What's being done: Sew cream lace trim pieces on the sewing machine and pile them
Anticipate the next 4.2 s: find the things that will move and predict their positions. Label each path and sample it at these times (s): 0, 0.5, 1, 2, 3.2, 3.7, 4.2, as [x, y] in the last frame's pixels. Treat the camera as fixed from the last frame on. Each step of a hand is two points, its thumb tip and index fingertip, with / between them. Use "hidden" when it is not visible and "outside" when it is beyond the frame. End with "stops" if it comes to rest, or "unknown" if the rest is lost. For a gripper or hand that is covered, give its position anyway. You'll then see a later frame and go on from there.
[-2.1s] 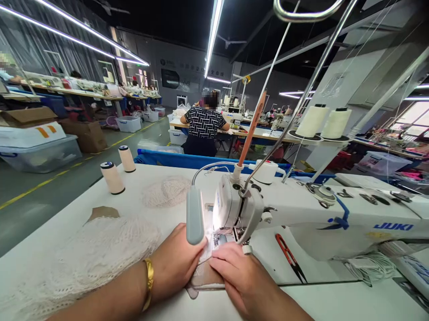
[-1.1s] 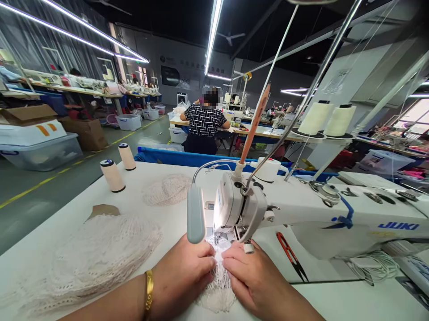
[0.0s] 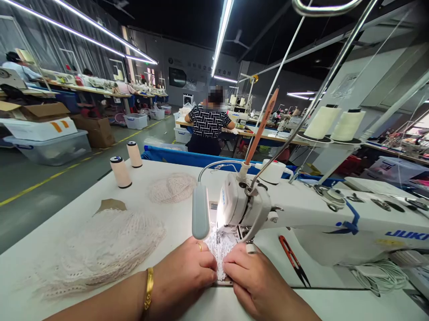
cream lace piece: [221, 251] [221, 245] [219, 237] [188, 292] [192, 303] [198, 287] [205, 283]
left hand: [211, 274]/[211, 289] [209, 263]/[207, 275] [212, 244]/[216, 251] [192, 243]/[187, 242] [194, 265]/[186, 256] [207, 267]/[197, 260] [213, 271]/[201, 259]
right hand: [236, 277]/[226, 283] [236, 265]/[220, 261] [237, 250]/[220, 238] [214, 295]/[206, 303] [225, 298]/[221, 311] [221, 273]/[217, 250] [220, 273]/[219, 265]

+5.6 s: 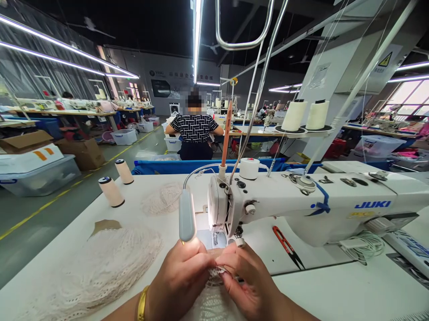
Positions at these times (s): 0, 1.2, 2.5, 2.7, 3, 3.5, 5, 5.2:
cream lace piece: [214, 294] [221, 290] [224, 267] [221, 263] [220, 243] [220, 252] stops
left hand: [205, 259]/[214, 269] [213, 262]/[210, 273] [212, 259]/[215, 262] [207, 261]/[216, 263] [212, 253]/[215, 257] [216, 267]/[218, 278] [207, 244]/[211, 241] [206, 245]/[207, 242]
right hand: [228, 268]/[217, 267] [226, 262]/[216, 260] [228, 252]/[218, 250] [221, 275]/[220, 268] [228, 246]/[223, 253] [221, 281]/[224, 282] [225, 256]/[215, 246] [226, 257]/[216, 249]

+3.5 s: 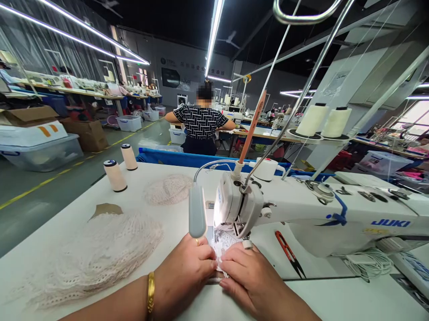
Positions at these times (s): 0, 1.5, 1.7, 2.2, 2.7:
cream lace piece: [221, 250] [222, 249] [221, 249] [212, 242] [216, 250]
left hand: [217, 264]/[219, 276] [208, 240]/[212, 237] [207, 241]/[208, 237] [209, 259]/[209, 264] [213, 256]/[213, 270]
right hand: [221, 279]/[223, 281] [226, 255]/[216, 243] [228, 256]/[218, 246] [227, 262]/[218, 267] [231, 262]/[220, 266]

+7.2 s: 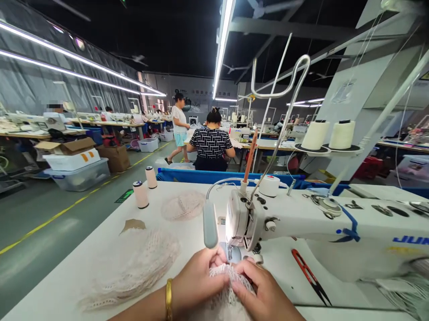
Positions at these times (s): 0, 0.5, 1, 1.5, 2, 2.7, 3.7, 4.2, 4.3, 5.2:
cream lace piece: [225, 292] [235, 302] [237, 306] [234, 305] [232, 320] [235, 306] [236, 297] [235, 291] [234, 280] [232, 263]
left hand: [226, 280]/[223, 271] [234, 275]/[222, 287] [239, 276]/[228, 290] [237, 274]/[228, 275] [243, 293]/[235, 310] [234, 273]/[234, 282] [227, 272]/[235, 272] outside/[231, 294] [220, 302]/[225, 299] [225, 272]/[220, 278]
right hand: [235, 283]/[235, 287] [239, 277]/[236, 273] [242, 275]/[239, 276] [242, 272]/[241, 282] [238, 289]/[242, 301] [243, 274]/[237, 281] [245, 265]/[234, 266] [241, 317]/[235, 288] [244, 305]/[240, 301] [244, 258]/[244, 271]

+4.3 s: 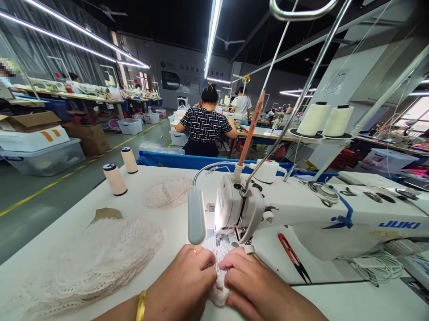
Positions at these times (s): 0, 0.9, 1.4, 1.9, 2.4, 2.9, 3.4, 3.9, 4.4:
cream lace piece: [220, 269] [219, 253] [222, 263] [222, 255] [221, 249] [222, 252] [220, 246] [219, 245] [219, 239]
left hand: [204, 293]/[209, 290] [210, 263]/[205, 270] [220, 279]/[218, 294] [225, 276]/[221, 290] [218, 256]/[217, 268] [218, 270]/[219, 283] [211, 264]/[216, 277] [212, 264]/[221, 273] [212, 247]/[217, 258]
right hand: [229, 294]/[225, 291] [232, 249]/[231, 262] [226, 289]/[229, 296] [229, 277]/[237, 292] [222, 269]/[221, 255] [234, 274]/[223, 283] [234, 274]/[221, 276] [235, 269]/[221, 268] [235, 258]/[223, 259]

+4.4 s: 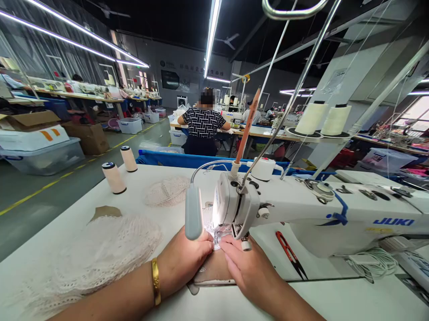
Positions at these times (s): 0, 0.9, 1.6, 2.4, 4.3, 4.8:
cream lace piece: [217, 237] [216, 238] [219, 276] [221, 261] [212, 222] hidden
left hand: [211, 244]/[215, 255] [211, 244]/[214, 242] [210, 267]/[207, 276] [212, 269]/[214, 284] unknown
right hand: [233, 255]/[221, 256] [232, 251]/[219, 245] [238, 264]/[236, 275] unknown

